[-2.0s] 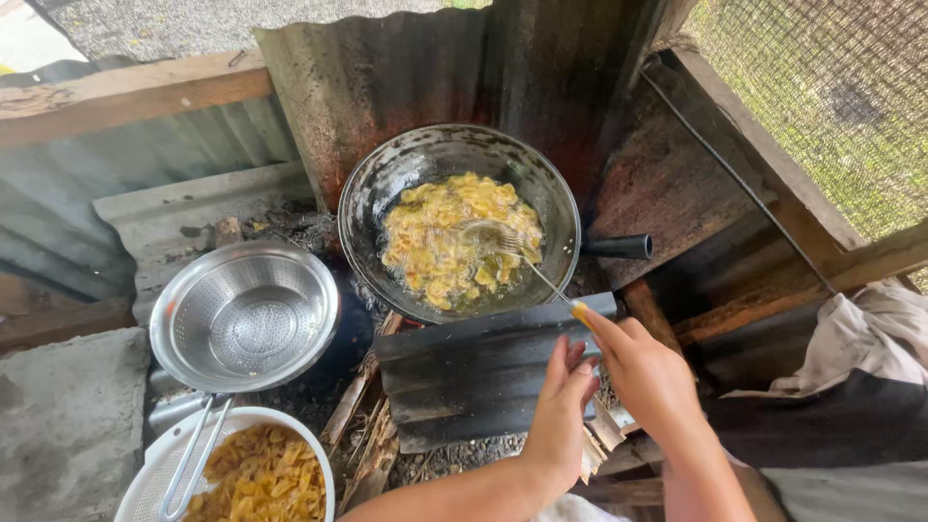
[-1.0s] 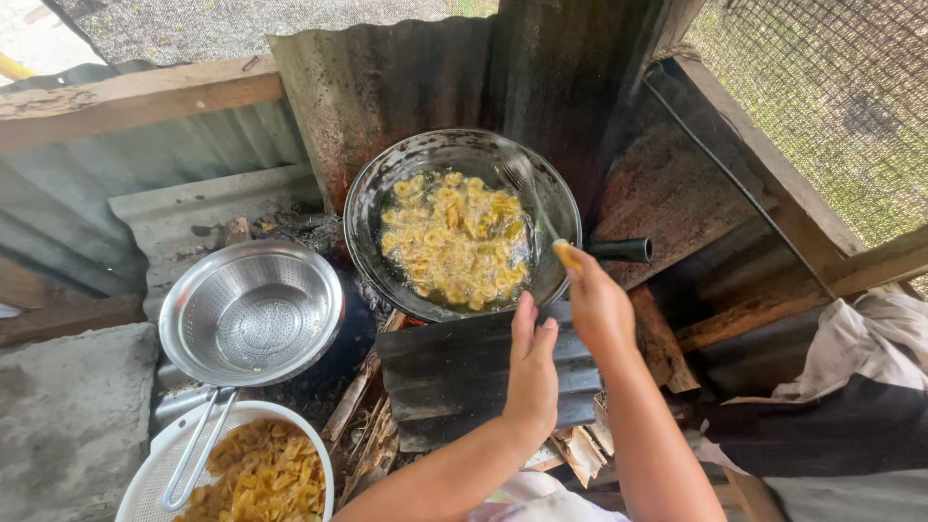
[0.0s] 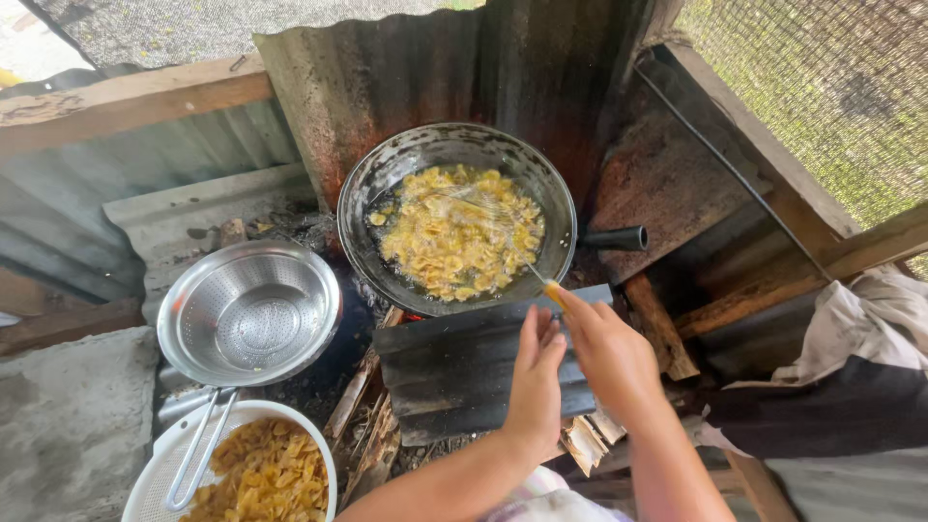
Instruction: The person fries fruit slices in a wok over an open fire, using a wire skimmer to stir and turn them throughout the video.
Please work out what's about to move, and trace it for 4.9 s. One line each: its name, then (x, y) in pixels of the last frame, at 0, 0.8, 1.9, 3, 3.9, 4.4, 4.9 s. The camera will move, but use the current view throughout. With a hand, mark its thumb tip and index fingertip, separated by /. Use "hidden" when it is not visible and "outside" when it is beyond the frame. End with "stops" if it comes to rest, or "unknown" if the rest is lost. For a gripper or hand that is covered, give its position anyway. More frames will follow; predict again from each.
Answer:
wire skimmer with yellow handle: (515, 251) (510, 219) (521, 265) (528, 216) (510, 263) (512, 246) (495, 273)
left hand: (557, 337)/(538, 309) (543, 331)/(525, 298) (575, 365)/(560, 331) (542, 332)/(521, 301) (551, 351)/(547, 323) (551, 337)/(534, 306) (549, 351)/(525, 321)
right hand: (570, 322)/(560, 290) (561, 282)/(560, 263) (573, 331)/(557, 299) (553, 270)/(553, 254) (569, 324)/(560, 297) (553, 303)/(556, 276) (566, 342)/(553, 308)

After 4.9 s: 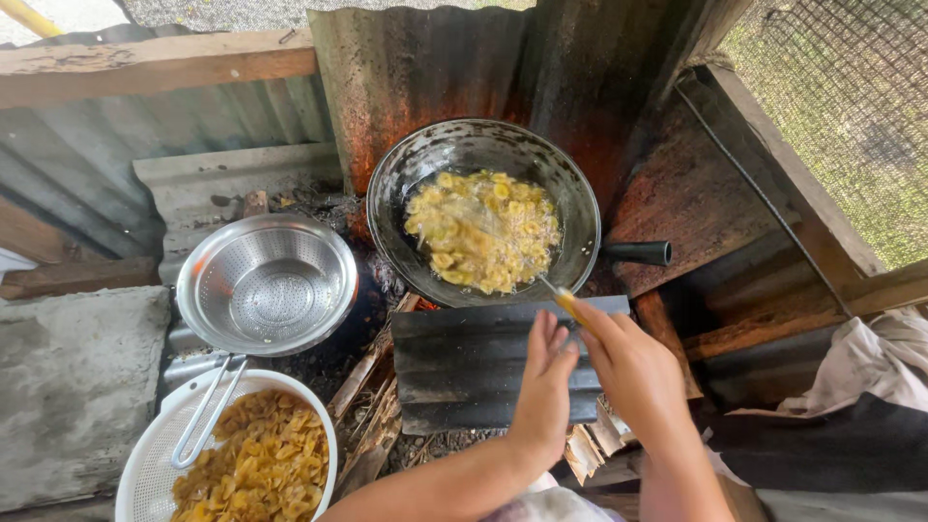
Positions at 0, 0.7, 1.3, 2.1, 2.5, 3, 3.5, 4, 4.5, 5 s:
wire skimmer with yellow handle: (522, 264) (561, 242) (556, 219) (532, 288) (552, 294) (548, 266) (519, 251) (537, 274) (537, 275) (545, 244)
left hand: (568, 346)/(543, 316) (577, 352)/(563, 320) (570, 320)/(552, 289) (584, 358)/(574, 330) (602, 369)/(587, 340) (589, 337)/(568, 299) (559, 337)/(539, 310) (568, 345)/(547, 315) (595, 365)/(578, 331) (574, 338)/(554, 308)
right hand: (587, 338)/(578, 304) (605, 318)/(608, 290) (579, 277)/(584, 254) (600, 366)/(585, 329) (627, 373)/(613, 339) (588, 336)/(588, 304) (559, 316)/(557, 285) (598, 354)/(584, 319) (601, 345)/(588, 312) (586, 318)/(591, 294)

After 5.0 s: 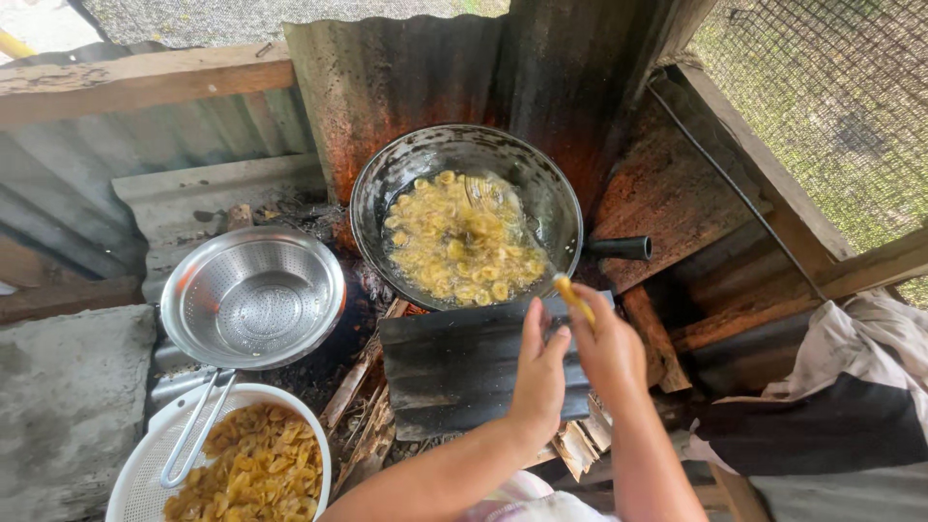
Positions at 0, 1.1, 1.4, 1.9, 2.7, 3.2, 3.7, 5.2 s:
wire skimmer with yellow handle: (531, 244) (525, 276) (551, 313) (534, 258) (497, 261) (528, 272) (573, 240) (516, 270)
left hand: (563, 335)/(542, 307) (572, 355)/(551, 328) (582, 366)/(561, 336) (570, 335)/(544, 306) (561, 344)/(538, 317) (572, 355)/(558, 326) (593, 364)/(573, 333) (557, 335)/(558, 312)
right hand: (574, 315)/(578, 291) (582, 343)/(567, 308) (615, 381)/(605, 350) (568, 317)/(572, 291) (550, 317)/(536, 286) (593, 343)/(580, 313) (620, 324)/(619, 296) (568, 337)/(553, 299)

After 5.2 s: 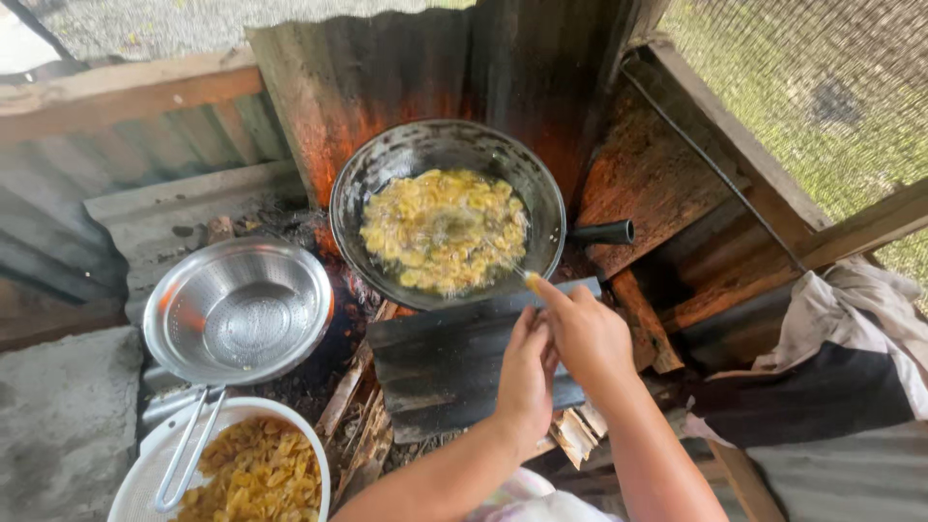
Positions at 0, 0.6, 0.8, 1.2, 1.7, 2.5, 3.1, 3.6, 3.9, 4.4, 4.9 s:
wire skimmer with yellow handle: (499, 257) (533, 218) (502, 240) (469, 241) (505, 273) (547, 231) (492, 222) (495, 247) (499, 267) (528, 260) (549, 219)
left hand: (544, 320)/(545, 297) (549, 319)/(544, 291) (533, 315)/(521, 287) (517, 313)/(509, 287) (543, 330)/(536, 305) (564, 342)/(556, 310) (531, 308)/(510, 285) (563, 340)/(556, 307) (557, 340)/(552, 306) (588, 357)/(576, 326) (562, 334)/(547, 309)
right hand: (555, 321)/(537, 283) (563, 285)/(565, 260) (548, 293)/(548, 269) (515, 298)/(501, 267) (574, 342)/(556, 307) (596, 311)/(595, 282) (526, 270)/(527, 245) (548, 304)/(530, 269) (559, 332)/(532, 292) (603, 334)/(586, 299) (595, 293)/(593, 265)

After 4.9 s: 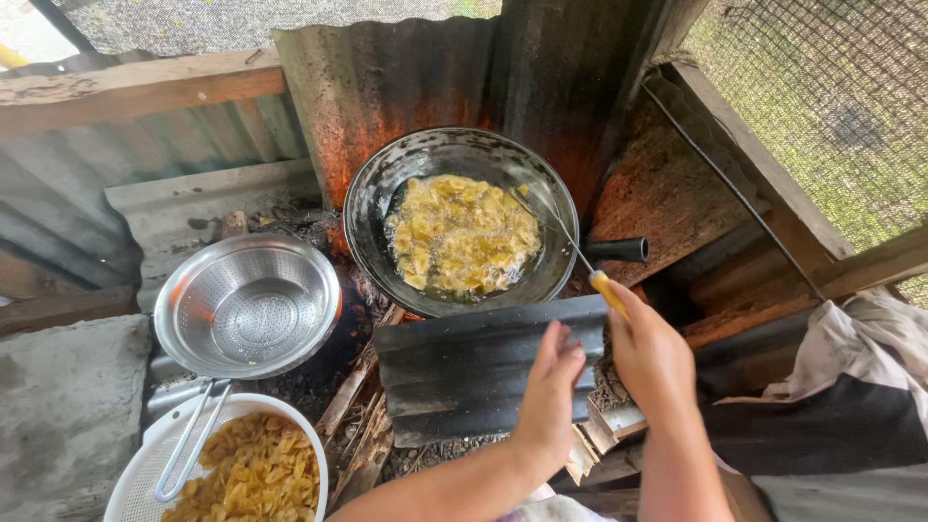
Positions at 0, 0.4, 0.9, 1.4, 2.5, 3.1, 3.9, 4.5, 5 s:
wire skimmer with yellow handle: (568, 238) (532, 218) (495, 281) (507, 268) (511, 273) (516, 274) (522, 240) (526, 284) (553, 329)
left hand: (576, 355)/(561, 328) (549, 323)/(530, 293) (537, 333)/(521, 311) (557, 345)/(549, 315) (548, 349)/(530, 321) (562, 353)/(558, 320) (549, 335)/(529, 309) (564, 363)/(544, 338) (590, 388)/(575, 361)
right hand: (611, 315)/(611, 286) (573, 291)/(574, 265) (559, 340)/(542, 304) (562, 336)/(548, 300) (565, 345)/(552, 308) (572, 348)/(551, 306) (559, 282)/(560, 259) (590, 359)/(573, 320) (631, 406)/(614, 362)

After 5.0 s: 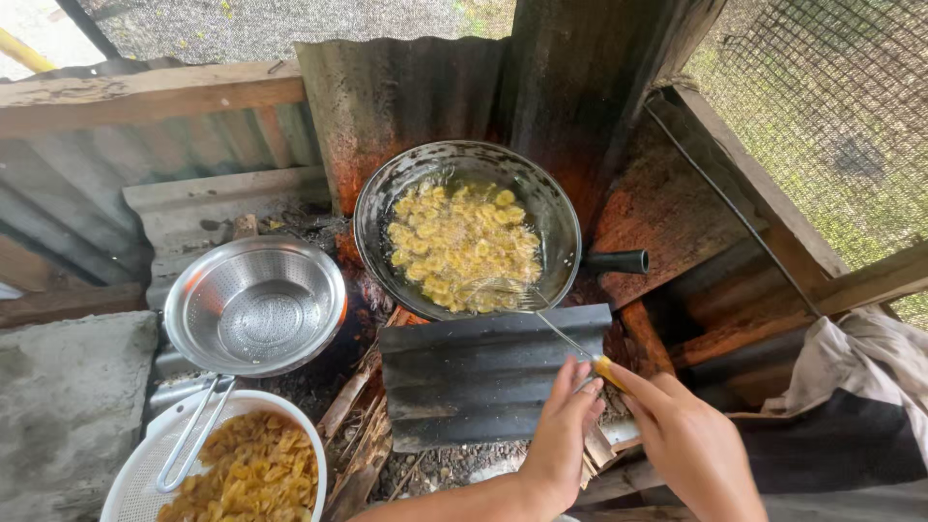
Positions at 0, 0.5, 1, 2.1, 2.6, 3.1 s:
wire skimmer with yellow handle: (552, 326) (536, 292) (528, 268) (516, 283) (531, 294) (573, 259)
left hand: (586, 385)/(573, 361) (572, 362)/(559, 331) (543, 345)/(534, 317) (567, 362)/(559, 331) (573, 381)/(570, 351) (566, 374)/(579, 357)
right hand: (626, 401)/(610, 359) (597, 354)/(586, 325) (570, 340)/(572, 314) (570, 354)/(555, 318) (585, 357)/(576, 325) (610, 330)/(611, 304)

